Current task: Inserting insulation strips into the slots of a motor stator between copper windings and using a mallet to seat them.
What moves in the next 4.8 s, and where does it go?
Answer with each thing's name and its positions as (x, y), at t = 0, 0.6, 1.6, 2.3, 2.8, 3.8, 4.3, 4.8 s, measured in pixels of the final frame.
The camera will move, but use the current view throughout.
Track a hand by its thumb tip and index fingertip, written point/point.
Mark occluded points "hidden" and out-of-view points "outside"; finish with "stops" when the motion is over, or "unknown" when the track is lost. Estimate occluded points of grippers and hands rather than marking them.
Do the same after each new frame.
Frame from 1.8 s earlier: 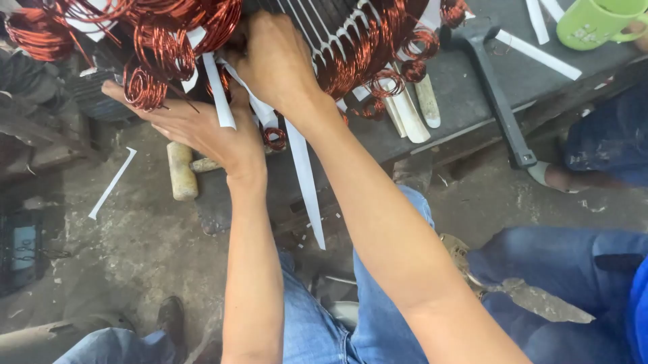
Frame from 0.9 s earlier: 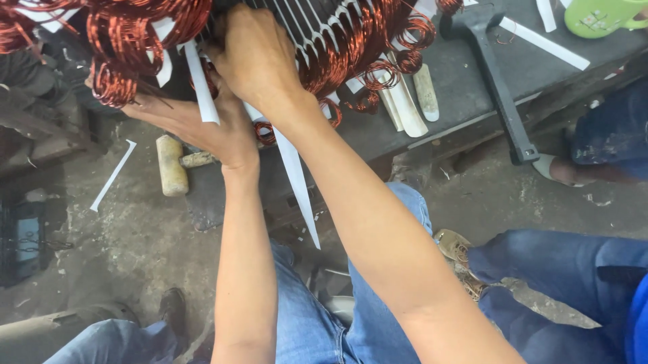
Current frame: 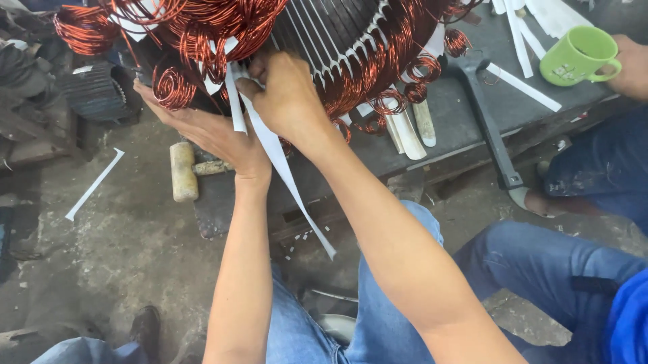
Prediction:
long white insulation strip: (280, 164) (276, 177) (265, 170) (267, 170) (247, 169) (268, 175) (255, 188) (275, 191)
left hand: (172, 113)/(136, 91) (185, 118)/(155, 116) (244, 138)/(172, 117) (234, 116)/(165, 107) (223, 112)/(166, 117) (238, 126)/(165, 122) (238, 124)/(166, 116) (231, 125)/(167, 109)
right hand: (242, 82)/(253, 82) (246, 96)/(254, 97) (247, 87)/(250, 92) (235, 87)/(255, 86) (239, 87)/(245, 95) (248, 82)/(250, 90) (241, 86)/(250, 104) (243, 81)/(253, 94)

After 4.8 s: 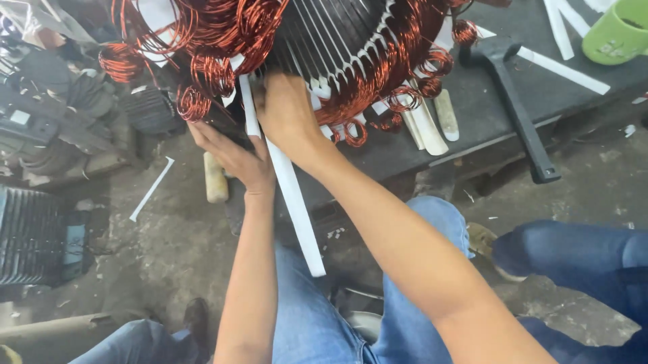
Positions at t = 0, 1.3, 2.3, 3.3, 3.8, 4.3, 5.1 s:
long white insulation strip: (289, 190) (272, 165) (260, 138) (251, 111) stops
left hand: (247, 131)/(190, 119) (249, 126)/(191, 123) (246, 133)/(190, 122) (261, 142)/(194, 129) (237, 166)/(187, 159) (250, 135)/(237, 156) (209, 162)/(211, 179)
right hand: (254, 89)/(265, 100) (251, 88)/(259, 98) (247, 80)/(258, 97) (260, 68)/(266, 77) (333, 89)/(348, 99) (289, 147)/(275, 107) (347, 126)/(344, 110)

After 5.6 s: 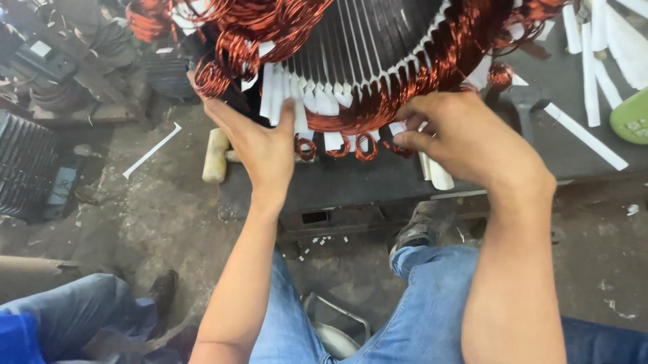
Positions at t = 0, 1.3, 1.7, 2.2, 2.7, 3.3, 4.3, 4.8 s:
left hand: (288, 99)/(197, 79) (307, 137)/(299, 98) (365, 167)/(352, 114) (355, 151)/(337, 115) (340, 131)/(335, 115) (338, 132)/(337, 121) unknown
right hand: (399, 139)/(401, 126) (400, 150)/(397, 129) (401, 153)/(398, 140) (389, 153)/(387, 132) (369, 127)/(349, 113) (357, 121)/(327, 107) (336, 246)/(343, 235) (337, 250)/(342, 239)

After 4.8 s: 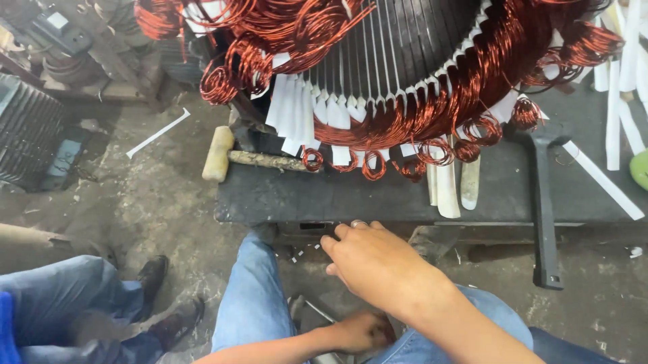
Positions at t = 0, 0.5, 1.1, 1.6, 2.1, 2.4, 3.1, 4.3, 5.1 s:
left hand: (384, 350)/(388, 345) (386, 354)/(387, 354) (370, 197)/(355, 222) (359, 203)/(376, 207) (358, 223)/(335, 224) (372, 236)/(347, 235) (311, 203)/(306, 185) (324, 207)/(301, 198) (340, 155)/(336, 128)
right hand: (333, 270)/(339, 258) (329, 270)/(336, 259) (426, 175)/(420, 161) (358, 224)/(352, 196) (355, 231)/(358, 227) (359, 233)/(369, 236) (331, 219)/(320, 211) (327, 188)/(329, 191) (363, 154)/(355, 138)

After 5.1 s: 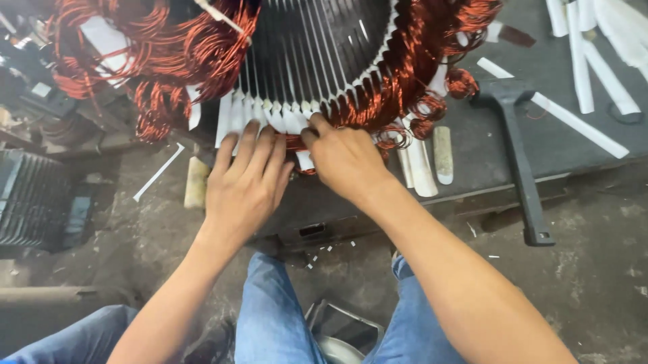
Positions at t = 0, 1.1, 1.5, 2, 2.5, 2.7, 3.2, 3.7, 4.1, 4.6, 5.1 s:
black mallet: (519, 162) (519, 162) (513, 136) outside (421, 189) (347, 172) (582, 152) (495, 134) (478, 131) (489, 151) (489, 151)
left hand: (291, 161)/(281, 137) (346, 201)/(324, 154) (342, 181)/(318, 142) (338, 176)/(314, 138) (310, 178)/(289, 139) (306, 176)/(290, 142) (304, 173)/(291, 140) (314, 173)/(298, 138) (314, 172)/(298, 138) (312, 172)/(296, 139) (308, 172)/(297, 139)
right hand: (320, 154)/(311, 140) (367, 235)/(366, 209) (501, 142)/(532, 147) outside (369, 213)/(383, 198) (349, 179)/(352, 190) (616, 104)/(584, 123) (480, 134)/(497, 129) (481, 128)/(496, 119) (423, 161)/(439, 166) (419, 166)/(428, 174)

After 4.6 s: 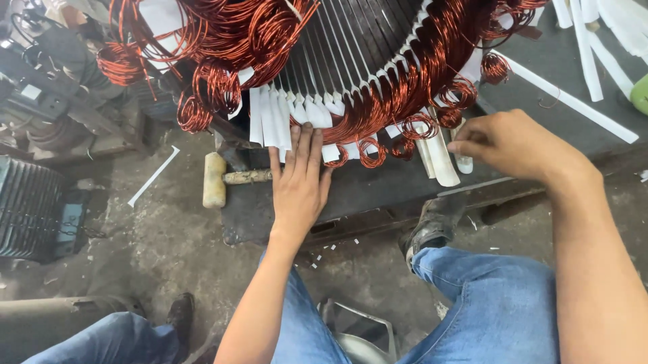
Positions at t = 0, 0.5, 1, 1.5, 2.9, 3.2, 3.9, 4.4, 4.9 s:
left hand: (332, 166)/(318, 131) (329, 165)/(319, 131) (328, 165)/(317, 130) (327, 165)/(318, 131) (326, 163)/(317, 131) (326, 163)/(318, 131) (324, 163)/(316, 132) (321, 163)/(317, 135) (317, 168)/(316, 137)
right hand: (450, 149)/(463, 154) (446, 154)/(453, 163) (404, 170)/(412, 169) (330, 137)/(312, 122) (330, 154)/(319, 130) (331, 155)/(319, 130) (332, 140)/(333, 128) (330, 137)/(335, 134) (319, 141)/(322, 128)

